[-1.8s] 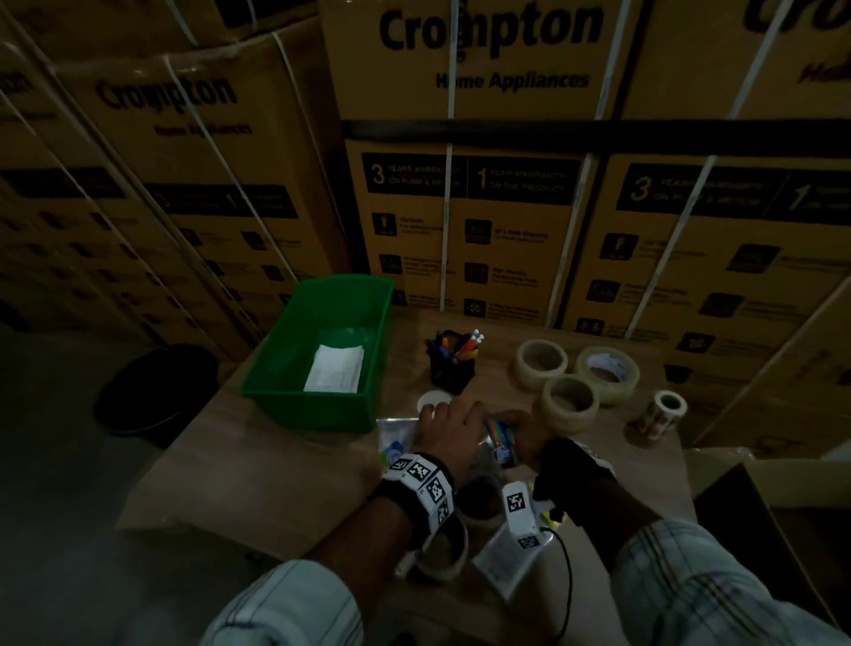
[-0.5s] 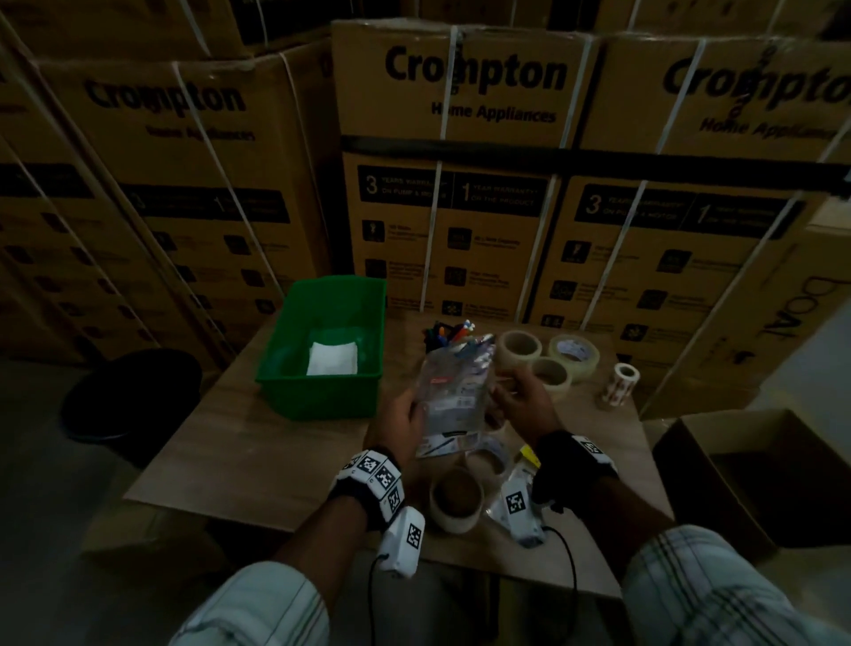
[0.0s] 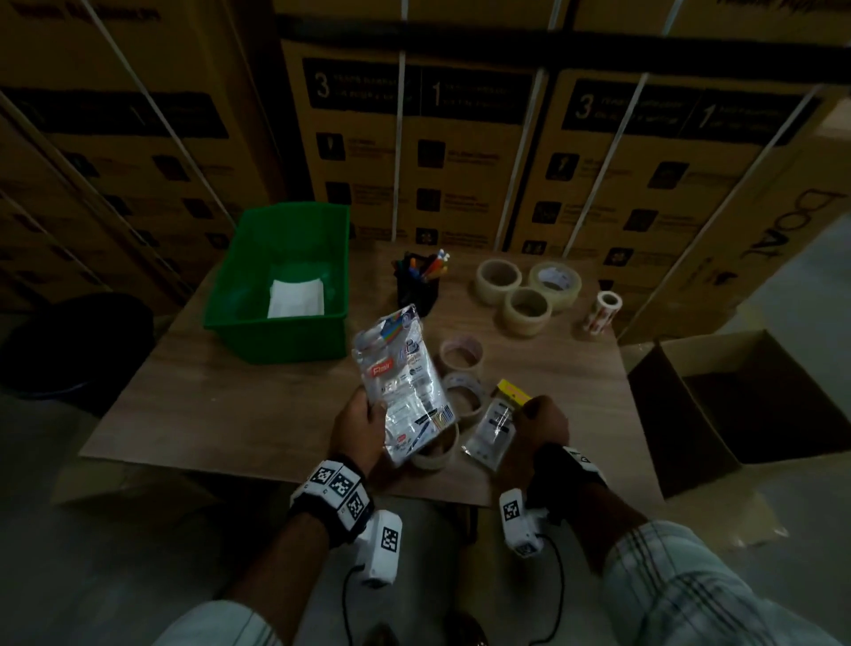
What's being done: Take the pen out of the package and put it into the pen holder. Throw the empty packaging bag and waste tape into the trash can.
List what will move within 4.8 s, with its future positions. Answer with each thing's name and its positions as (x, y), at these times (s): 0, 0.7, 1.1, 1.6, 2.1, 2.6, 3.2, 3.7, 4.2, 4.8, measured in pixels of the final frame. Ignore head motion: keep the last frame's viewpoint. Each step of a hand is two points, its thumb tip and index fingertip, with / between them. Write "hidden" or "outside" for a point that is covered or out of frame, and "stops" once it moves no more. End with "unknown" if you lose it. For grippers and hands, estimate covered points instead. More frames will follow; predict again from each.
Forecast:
large silver Flair pen package: (403, 384) (402, 394) (404, 403) (410, 412) (304, 389) (19, 393) (10, 357) (75, 343) (66, 334) (70, 355)
small clear packet with yellow header: (493, 426) (500, 410) (515, 395) (526, 387) (367, 331) (14, 333) (28, 311) (66, 313) hidden hidden
left hand: (382, 402)/(385, 396) (394, 415)/(393, 406) (399, 425)/(400, 419) (401, 428)/(403, 421) (269, 411)/(269, 413) outside outside (18, 324)/(24, 320) (40, 336)/(38, 325) (105, 383)/(120, 365)
right hand: (517, 415)/(524, 414) (478, 449)/(497, 427) (498, 435)/(515, 427) (523, 413)/(546, 386) (380, 364)/(374, 355) (57, 366)/(52, 364) (56, 327)/(71, 326) (80, 335)/(97, 339) (68, 338)/(92, 334) (118, 394)/(137, 372)

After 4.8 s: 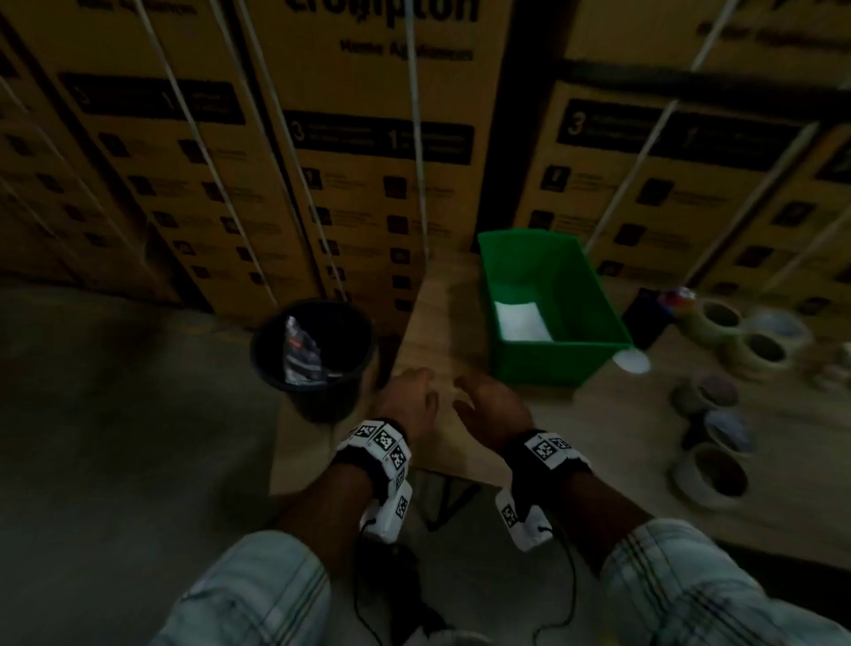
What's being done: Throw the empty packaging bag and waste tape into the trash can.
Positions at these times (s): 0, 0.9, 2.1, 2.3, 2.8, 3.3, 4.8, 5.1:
plain cardboard tape core: (710, 476) (795, 484) (718, 455) (705, 458) (557, 434) (342, 407) (300, 348) (300, 350)
used tape roll with white printed core: (723, 434) (723, 434) (725, 433) (723, 435) (594, 408) (397, 383) (323, 347) (321, 358)
left hand: (435, 391)/(431, 374) (734, 461)/(725, 453) (684, 466)/(670, 451) (674, 470)/(661, 456) (539, 447)/(529, 421) (334, 420)/(334, 383) (289, 346)/(290, 336) (287, 351)/(289, 343)
right hand: (455, 403)/(456, 382) (770, 467)/(761, 451) (755, 469)/(741, 453) (744, 462)/(732, 441) (594, 450)/(606, 443) (412, 402)/(400, 387) (330, 329)/(331, 328) (332, 339)/(333, 339)

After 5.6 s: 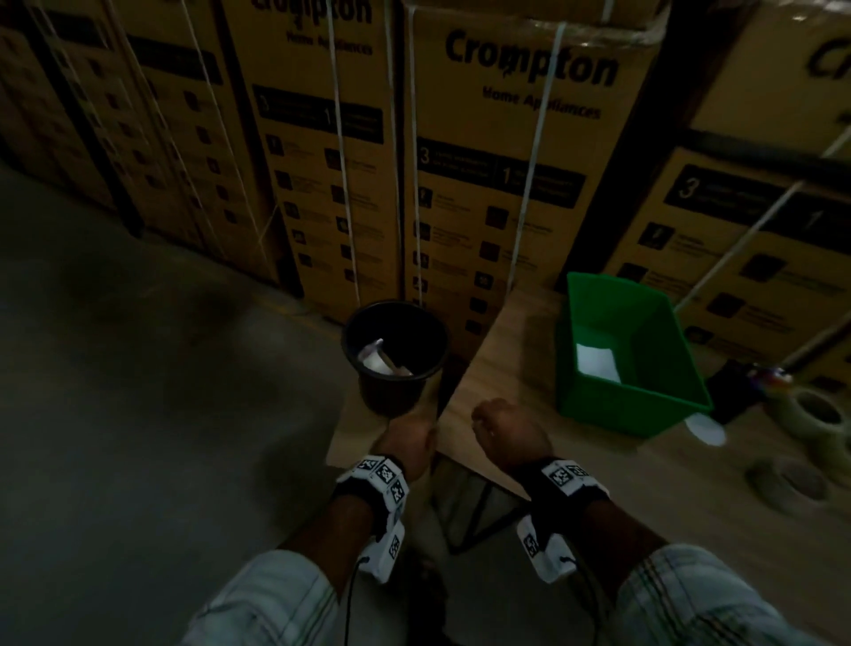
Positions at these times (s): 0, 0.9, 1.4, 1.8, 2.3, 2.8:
used tape roll with pinkish core: (790, 485) (790, 485) (780, 483) (772, 481) (720, 489) (582, 446)
left hand: (431, 430)/(430, 431) (759, 518)/(747, 508) (799, 512)/(779, 510) (799, 508)/(782, 503) (715, 506)/(701, 498) (536, 459)/(529, 454)
right hand: (476, 422)/(474, 419) (817, 550)/(803, 542) (840, 526)/(818, 490) (826, 517)/(800, 497) (771, 517)/(742, 492) (606, 476)/(586, 456)

